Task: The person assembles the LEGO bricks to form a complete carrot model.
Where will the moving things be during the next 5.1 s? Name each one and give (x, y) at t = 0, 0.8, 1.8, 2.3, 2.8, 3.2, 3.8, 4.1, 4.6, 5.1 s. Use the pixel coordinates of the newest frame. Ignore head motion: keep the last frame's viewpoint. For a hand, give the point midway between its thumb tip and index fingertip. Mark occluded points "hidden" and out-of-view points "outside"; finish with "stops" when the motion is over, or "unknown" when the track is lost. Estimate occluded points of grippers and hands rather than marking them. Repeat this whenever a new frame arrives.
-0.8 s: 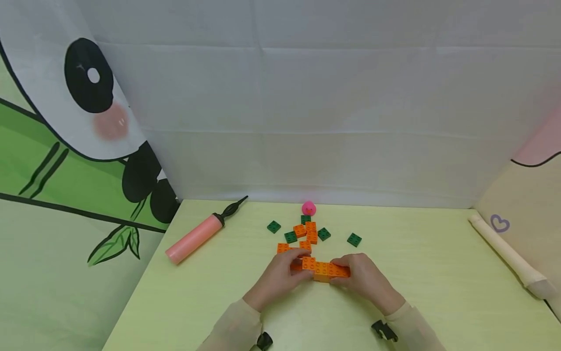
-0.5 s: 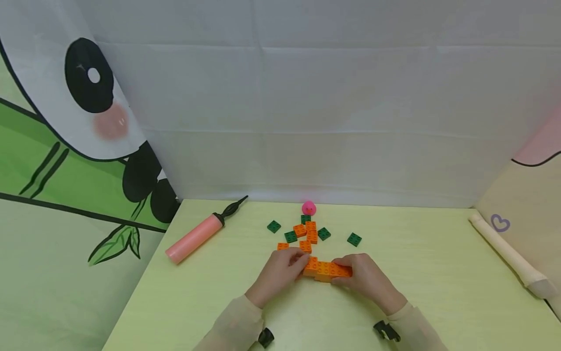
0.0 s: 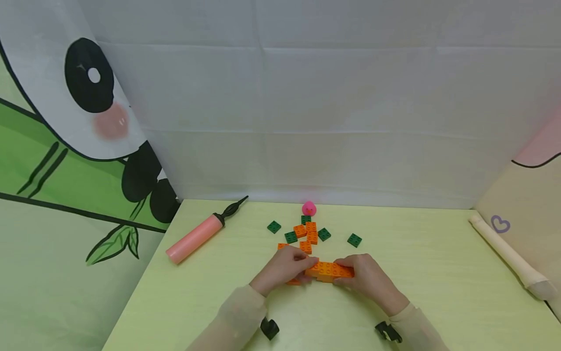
orange LEGO carrot body: (330, 272) (330, 270) (329, 274) (327, 275) (328, 277) (327, 277) (327, 278) (327, 277) (324, 286) (319, 293)
orange square LEGO brick: (311, 267) (312, 266) (310, 266) (309, 268) (308, 269) (307, 270) (306, 270) (306, 270) (303, 277) (298, 283)
orange square LEGO brick: (312, 239) (312, 239) (312, 239) (312, 239) (312, 239) (312, 239) (312, 237) (312, 238) (311, 244) (318, 250)
left hand: (307, 265) (307, 264) (312, 269) (311, 272) (309, 272) (308, 274) (309, 275) (308, 275) (305, 282) (301, 288)
right hand: (327, 272) (327, 271) (325, 274) (322, 277) (318, 249) (308, 240) (305, 238) (305, 239) (303, 244) (308, 252)

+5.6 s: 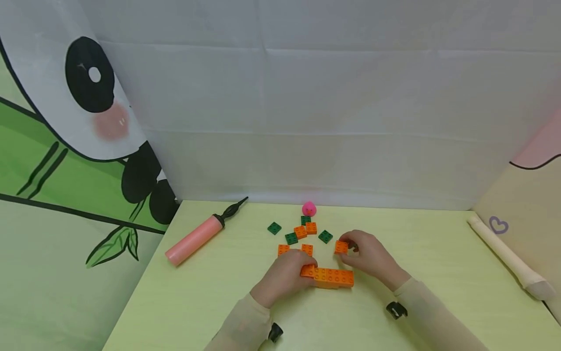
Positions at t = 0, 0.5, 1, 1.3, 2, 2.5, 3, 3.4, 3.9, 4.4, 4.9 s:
orange square LEGO brick: (341, 248) (353, 264) (351, 271) stops
right hand: (331, 249) (342, 266) (340, 273) (338, 272) (335, 274) (336, 261) (331, 265) (330, 267) (330, 268) (329, 266) (325, 274)

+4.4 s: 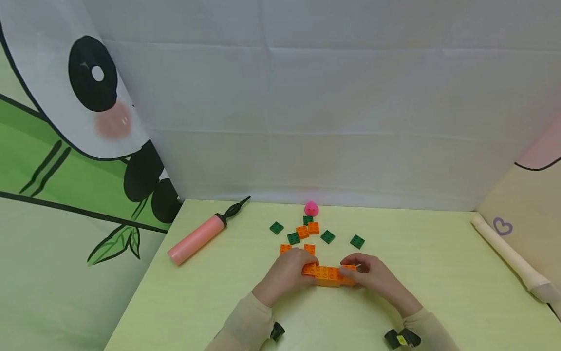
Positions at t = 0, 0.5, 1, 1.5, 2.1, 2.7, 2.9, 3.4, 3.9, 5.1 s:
orange square LEGO brick: hidden hidden hidden (283, 280) (283, 275) (296, 247) (312, 251) (327, 264) stops
left hand: (311, 272) (310, 273) (311, 273) (284, 264) (275, 276) (292, 249) (309, 254) (321, 266) stops

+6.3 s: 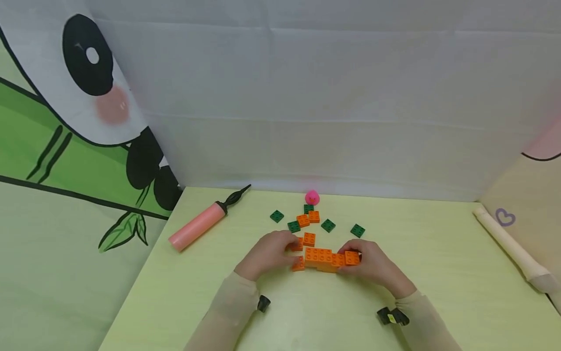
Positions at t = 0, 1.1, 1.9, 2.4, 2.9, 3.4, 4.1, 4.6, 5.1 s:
orange square LEGO brick: (298, 264) (297, 255) (316, 238) (337, 249) (337, 253) stops
left hand: (293, 254) (292, 254) (311, 239) (330, 250) (332, 255) (331, 256) (330, 259) (330, 258) (327, 252)

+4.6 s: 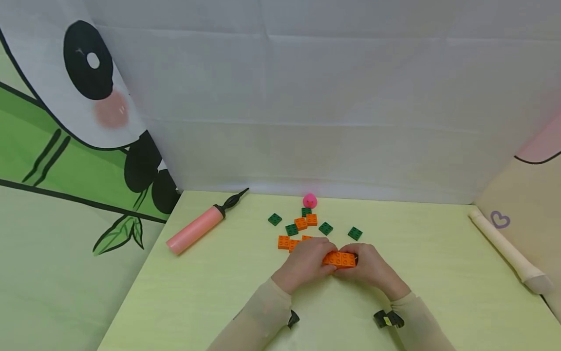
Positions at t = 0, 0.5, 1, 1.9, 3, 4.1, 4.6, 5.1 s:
orange square LEGO brick: (284, 242) (284, 242) (284, 242) (283, 241) (309, 246) (315, 252) (318, 247) (319, 246)
left hand: (328, 260) (324, 254) (290, 235) (279, 241) (306, 248) (311, 254) (313, 250) (312, 244)

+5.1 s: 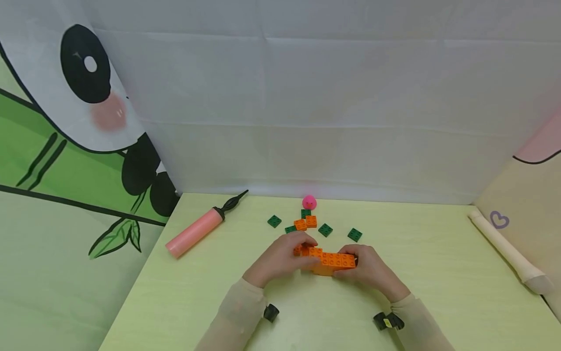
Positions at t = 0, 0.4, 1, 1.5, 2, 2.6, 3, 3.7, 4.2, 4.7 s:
orange LEGO carrot body: (329, 263) (330, 255) (333, 246) (332, 246) (333, 247) (334, 260) stops
orange square LEGO brick: (348, 260) (350, 252) (353, 243) (352, 242) (353, 242) (350, 256) (349, 261) stops
orange square LEGO brick: (335, 259) (338, 251) (340, 243) (340, 242) (340, 242) hidden hidden hidden hidden hidden
orange square LEGO brick: (316, 253) (318, 248) (321, 240) (320, 239) (320, 239) hidden hidden hidden hidden hidden
orange square LEGO brick: (298, 251) (298, 251) (300, 235) (299, 229) (315, 220) (331, 247) (328, 254) stops
left hand: (309, 251) (293, 236) (295, 235) (295, 231) (310, 222) (327, 247) (323, 254) stops
right hand: (326, 265) (329, 257) (332, 249) (331, 249) (332, 249) (328, 261) (326, 266) stops

